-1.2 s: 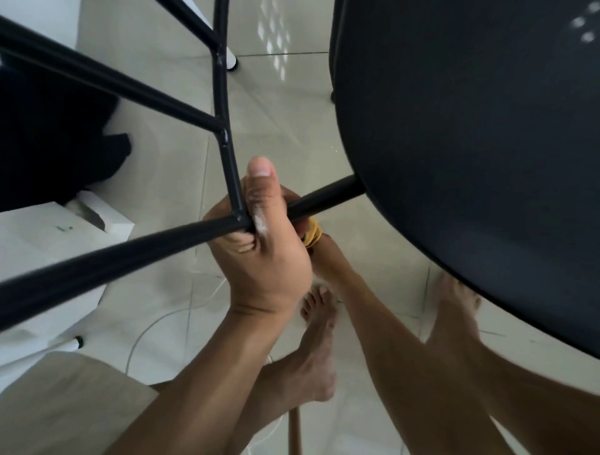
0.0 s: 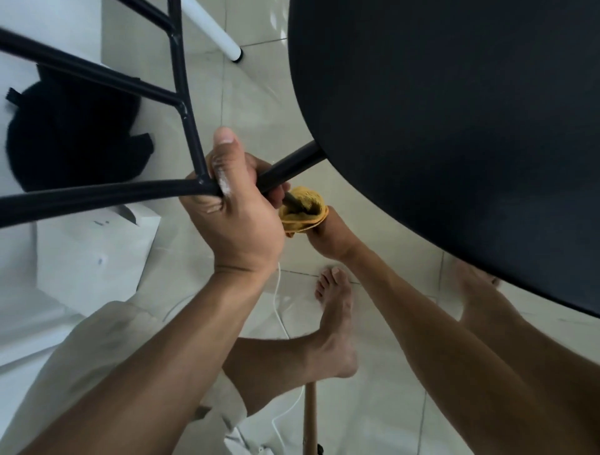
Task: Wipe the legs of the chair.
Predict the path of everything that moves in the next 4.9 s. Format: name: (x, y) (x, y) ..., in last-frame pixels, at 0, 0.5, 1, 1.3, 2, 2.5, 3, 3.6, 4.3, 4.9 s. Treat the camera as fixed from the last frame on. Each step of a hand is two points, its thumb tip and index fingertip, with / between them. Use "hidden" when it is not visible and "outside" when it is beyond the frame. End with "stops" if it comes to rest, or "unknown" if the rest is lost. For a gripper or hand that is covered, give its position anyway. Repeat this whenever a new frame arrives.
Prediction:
yellow cloth: (304, 209) (307, 213) (310, 215) (312, 197) (494, 373) outside outside outside hidden hidden

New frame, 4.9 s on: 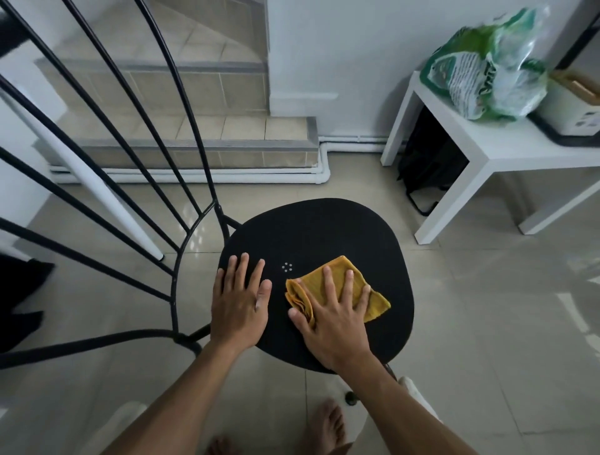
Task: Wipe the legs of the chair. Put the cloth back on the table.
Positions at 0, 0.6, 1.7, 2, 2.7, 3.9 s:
yellow cloth: (335, 290) (329, 305) outside hidden hidden outside
left hand: (264, 280)/(259, 256) (325, 280)/(309, 257) outside unknown
right hand: (290, 309)/(299, 275) (341, 294)/(361, 273) outside unknown

